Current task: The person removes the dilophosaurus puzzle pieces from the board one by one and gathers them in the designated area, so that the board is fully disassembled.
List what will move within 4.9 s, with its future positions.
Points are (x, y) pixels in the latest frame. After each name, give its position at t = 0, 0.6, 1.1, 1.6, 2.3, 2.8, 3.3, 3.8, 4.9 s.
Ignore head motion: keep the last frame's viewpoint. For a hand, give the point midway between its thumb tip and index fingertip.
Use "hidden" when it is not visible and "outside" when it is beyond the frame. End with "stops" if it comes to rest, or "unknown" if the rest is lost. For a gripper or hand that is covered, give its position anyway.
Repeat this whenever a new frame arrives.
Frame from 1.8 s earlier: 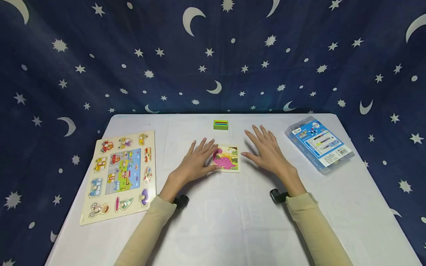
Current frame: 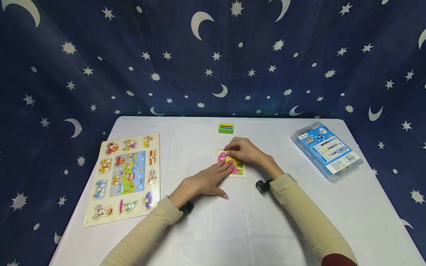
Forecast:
pink dinosaur head puzzle piece: (222, 156) (222, 156) (223, 156) (222, 156) (223, 155) (224, 154) (231, 154) (240, 153) (255, 152)
right hand: (228, 152) (227, 152) (227, 152) (227, 152) (226, 151) (228, 150) (234, 149) (243, 148) (258, 148)

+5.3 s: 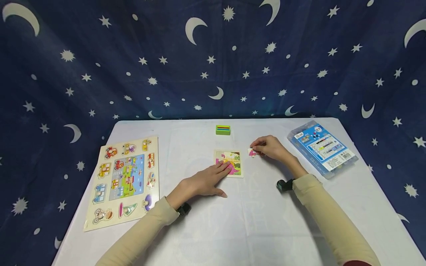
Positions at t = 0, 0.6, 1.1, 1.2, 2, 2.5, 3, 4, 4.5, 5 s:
cream puzzle piece with pink spot: (228, 155) (228, 155) (228, 155) (228, 155) (227, 156) (227, 156) (226, 156) (227, 155) (237, 154) (251, 153)
right hand: (255, 148) (243, 149) (236, 151) (235, 152) (231, 154) (231, 154) (231, 155) (232, 153) (243, 151) (256, 151)

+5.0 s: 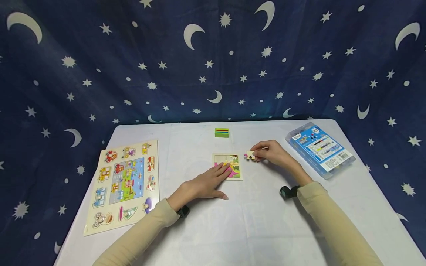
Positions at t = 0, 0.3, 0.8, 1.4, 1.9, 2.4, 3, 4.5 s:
cream puzzle piece with pink spot: (250, 154) (257, 154) (263, 153) stops
right hand: (254, 152) (261, 152) (267, 151) (266, 151) (265, 150) (252, 152) (239, 155) (237, 156)

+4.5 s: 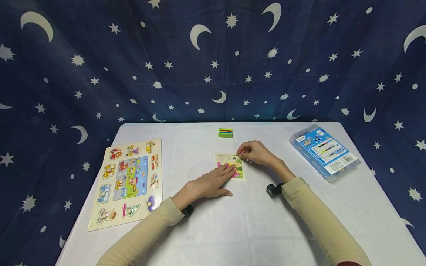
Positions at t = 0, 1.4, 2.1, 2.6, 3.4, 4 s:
green foliage corner puzzle piece: (237, 157) (257, 154) (275, 154) stops
right hand: (240, 156) (260, 150) (279, 148) (281, 150) (266, 151) (243, 154)

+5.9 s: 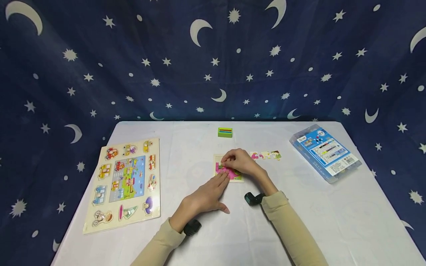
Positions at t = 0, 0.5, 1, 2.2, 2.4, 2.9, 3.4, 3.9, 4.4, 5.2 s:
pink and green edge puzzle piece: (220, 166) (221, 166) (231, 160) (257, 165) stops
right hand: (224, 164) (224, 164) (234, 158) (261, 161) (261, 162) (259, 160) (245, 158) (234, 160) (231, 163) (230, 164)

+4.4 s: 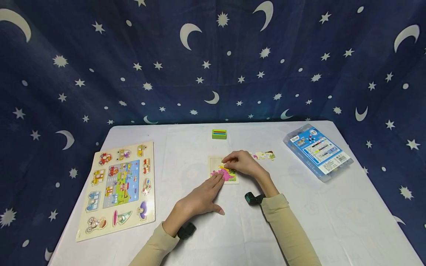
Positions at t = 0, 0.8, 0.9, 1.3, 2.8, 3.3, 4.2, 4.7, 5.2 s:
pink and yellow puzzle piece: (223, 168) (223, 167) (222, 167) (223, 167) (261, 160) (263, 165) (263, 167) hidden hidden
right hand: (225, 165) (225, 165) (225, 165) (224, 164) (264, 155) (265, 160) (257, 159) (242, 162) (235, 166)

